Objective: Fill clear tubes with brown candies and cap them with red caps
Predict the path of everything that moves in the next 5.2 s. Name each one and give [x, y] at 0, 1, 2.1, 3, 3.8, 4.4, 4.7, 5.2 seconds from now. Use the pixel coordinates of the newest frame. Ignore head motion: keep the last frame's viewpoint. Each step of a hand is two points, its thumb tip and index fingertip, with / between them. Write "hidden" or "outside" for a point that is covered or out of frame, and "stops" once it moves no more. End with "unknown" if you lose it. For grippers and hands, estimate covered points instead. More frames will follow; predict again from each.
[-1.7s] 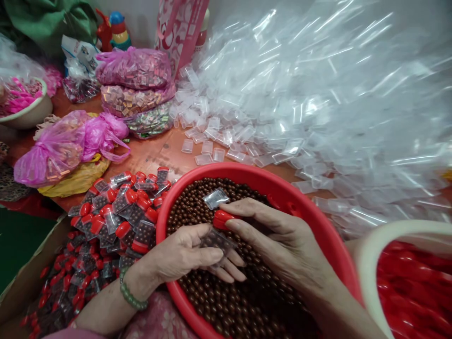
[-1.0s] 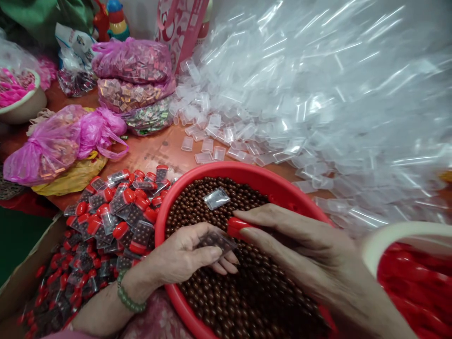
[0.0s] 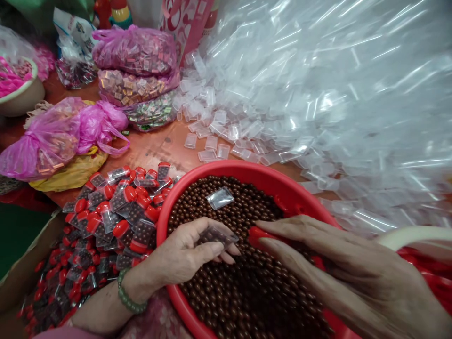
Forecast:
clear plastic tube: [219, 235] [208, 237] [207, 275] hidden hidden hidden hidden hidden
red cap: [261, 237] [216, 222] [205, 259] hidden hidden hidden hidden hidden
clear plastic tube: [220, 199] [220, 199] [220, 199] hidden hidden [225, 247] [226, 242] [231, 251]
left hand: [239, 247]/[233, 240] [231, 241]/[232, 235] [195, 236]/[211, 263] [205, 229]/[207, 219] [195, 228]/[205, 201] [247, 265]/[250, 228] [243, 258]/[246, 230] [241, 257]/[247, 252]
right hand: [266, 243]/[257, 232] [202, 244]/[213, 210] [212, 268]/[200, 248] [257, 217]/[244, 221] [216, 237]/[188, 215] [237, 256]/[219, 226] [251, 271]/[238, 230] [329, 214]/[308, 206]

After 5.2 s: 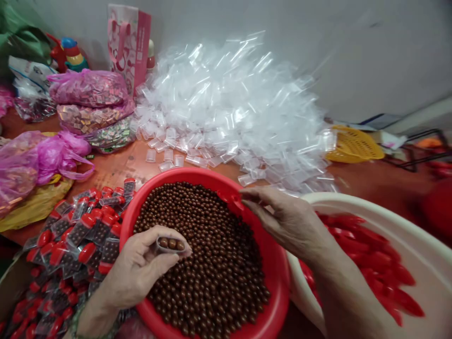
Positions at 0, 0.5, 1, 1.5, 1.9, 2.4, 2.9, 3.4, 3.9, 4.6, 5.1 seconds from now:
clear plastic tube: [171, 246] [170, 232] [163, 229] [158, 238] [162, 237] [164, 240] [166, 244] stops
red cap: hidden hidden [204, 217] [192, 248] [178, 243] [180, 246] [171, 230] [177, 228] [173, 230] [183, 233] [177, 236]
left hand: [181, 250]/[187, 245] [183, 241]/[186, 233] [182, 246]/[176, 222] [186, 256]/[179, 237] [187, 260]/[175, 242] [190, 262]/[172, 244] [191, 261]/[181, 258] [191, 264]/[181, 257] [190, 261]/[182, 259] [192, 261]/[176, 255] [192, 263]/[180, 255]
right hand: [243, 202]/[234, 198] [222, 199]/[217, 202] [214, 208]/[216, 202] [199, 247]/[204, 241] [179, 245]/[178, 234] [180, 246]/[181, 246] [170, 231]/[167, 229] [178, 233]/[176, 231] [174, 235]/[169, 233] [185, 238]/[179, 233] [179, 242]/[174, 240]

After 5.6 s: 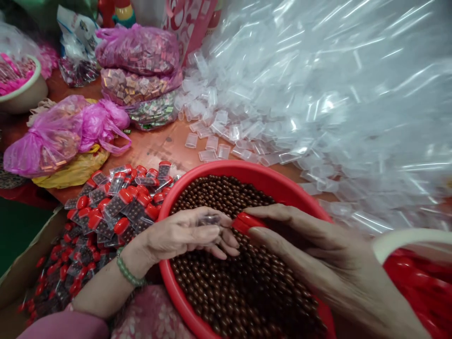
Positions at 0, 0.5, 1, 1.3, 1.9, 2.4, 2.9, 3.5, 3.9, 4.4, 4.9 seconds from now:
clear plastic tube: [209, 222] [225, 239] [240, 246] [235, 242] [237, 237] [240, 246] [231, 241] [224, 240] [218, 242] [220, 238] [216, 244]
red cap: [246, 224] [283, 225] [290, 228] [283, 228] [253, 219] [258, 223] [238, 225] [238, 232] [224, 230] [223, 223] [221, 224]
left hand: [226, 235]/[235, 227] [237, 248]/[252, 229] [244, 243]/[257, 229] [241, 239]/[250, 231] [266, 253]/[263, 235] [268, 268]/[264, 255] [259, 257]/[245, 249] [241, 253]/[239, 247] [246, 260]/[243, 249] [263, 259]/[237, 247] [211, 197]/[230, 250]
right hand: [253, 230]/[244, 216] [283, 231]/[279, 214] [291, 231]/[288, 214] [288, 232]/[279, 216] [253, 225]/[247, 214] [262, 227]/[254, 217] [242, 231]/[233, 228] [238, 236]/[234, 228] [227, 237]/[222, 231] [210, 245]/[218, 209] [205, 246]/[211, 215]

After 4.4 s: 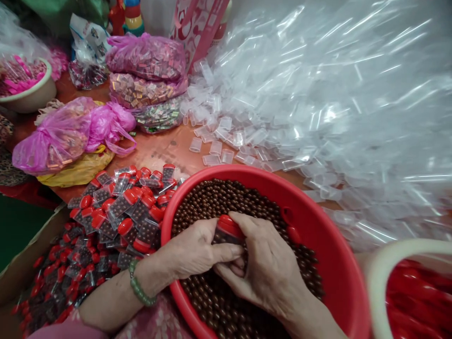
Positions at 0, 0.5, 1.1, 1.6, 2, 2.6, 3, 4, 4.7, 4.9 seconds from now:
clear plastic tube: [227, 240] [222, 246] [217, 247] [250, 225] [224, 233] [186, 256] hidden hidden hidden hidden
red cap: [230, 225] [227, 226] [217, 228] [266, 208] [231, 215] [189, 239] hidden hidden hidden hidden
clear plastic tube: hidden hidden hidden hidden hidden hidden hidden [184, 175] [244, 192] [259, 200]
clear plastic tube: hidden hidden hidden hidden hidden hidden hidden hidden [293, 182] [304, 187]
left hand: [273, 262]/[244, 250] [217, 199]/[237, 253] [210, 208]/[227, 232] [198, 186]/[226, 209] [208, 193]/[249, 225] [177, 225]/[183, 237] [123, 196]/[121, 184] [178, 167]/[180, 171] [262, 204]/[272, 188] [275, 210]/[282, 195]
right hand: [216, 247]/[225, 212] [211, 249]/[219, 217] [203, 250]/[207, 216] [224, 228]/[251, 194] [208, 236]/[221, 202] [201, 257]/[195, 222] [284, 219]/[273, 217] [247, 155]/[250, 151] [290, 195]/[285, 165] [303, 192]/[296, 184]

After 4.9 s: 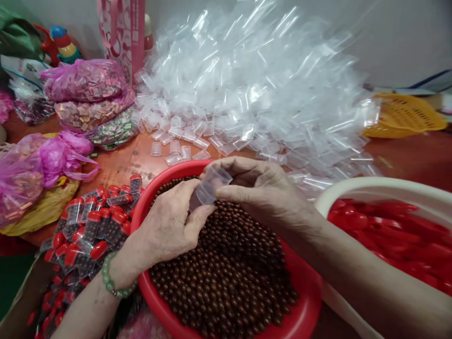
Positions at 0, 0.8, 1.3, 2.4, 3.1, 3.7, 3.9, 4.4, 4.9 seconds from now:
clear plastic tube: [196, 200] [199, 214] [201, 221] [211, 227] [202, 232] [206, 237] [185, 215] [192, 216] [185, 216]
clear plastic tube: [214, 184] [221, 214] [224, 227] [224, 228] hidden hidden hidden [223, 230] [223, 230]
red cap: [247, 202] [247, 202] [247, 202] [247, 202] [247, 202] [247, 202] [247, 202] [241, 191] [228, 196]
left hand: [207, 206]/[212, 190] [185, 232]/[192, 236] [204, 230]/[209, 220] [219, 251]/[225, 232] [214, 252]/[223, 217] [217, 249]/[223, 240] [200, 214]/[200, 206] [200, 208]/[205, 206] [166, 185]/[200, 202]
right hand: [210, 190]/[212, 181] [228, 233]/[219, 238] [223, 235]/[214, 224] [225, 237]/[218, 231] [221, 234]/[204, 218] [211, 241]/[225, 242] [209, 239]/[197, 214] [238, 198]/[238, 198] [229, 204]/[226, 194]

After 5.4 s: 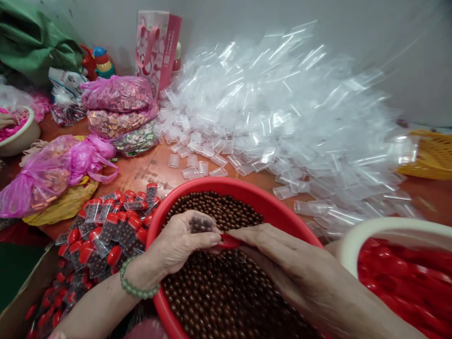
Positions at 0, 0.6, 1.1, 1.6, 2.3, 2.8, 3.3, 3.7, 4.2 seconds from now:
clear plastic tube: [202, 225] [205, 235] [216, 246] [223, 249] [210, 240] [212, 249] [199, 263] hidden hidden
red cap: [229, 242] [234, 256] [264, 238] [226, 224] [215, 229] [211, 234] [193, 245] hidden hidden
left hand: [233, 241]/[216, 227] [234, 254]/[218, 237] [226, 280]/[236, 239] [238, 264]/[243, 248] [231, 250]/[224, 249] [235, 256]/[232, 257] [189, 220]/[197, 248] [107, 217]/[102, 209] [209, 248]/[211, 239]
right hand: [248, 251]/[221, 239] [234, 258]/[229, 247] [268, 232]/[254, 226] [222, 225]/[217, 213] [208, 250]/[207, 226] [205, 254]/[203, 221] [192, 259]/[187, 225] [243, 241]/[230, 226] [238, 255]/[232, 247]

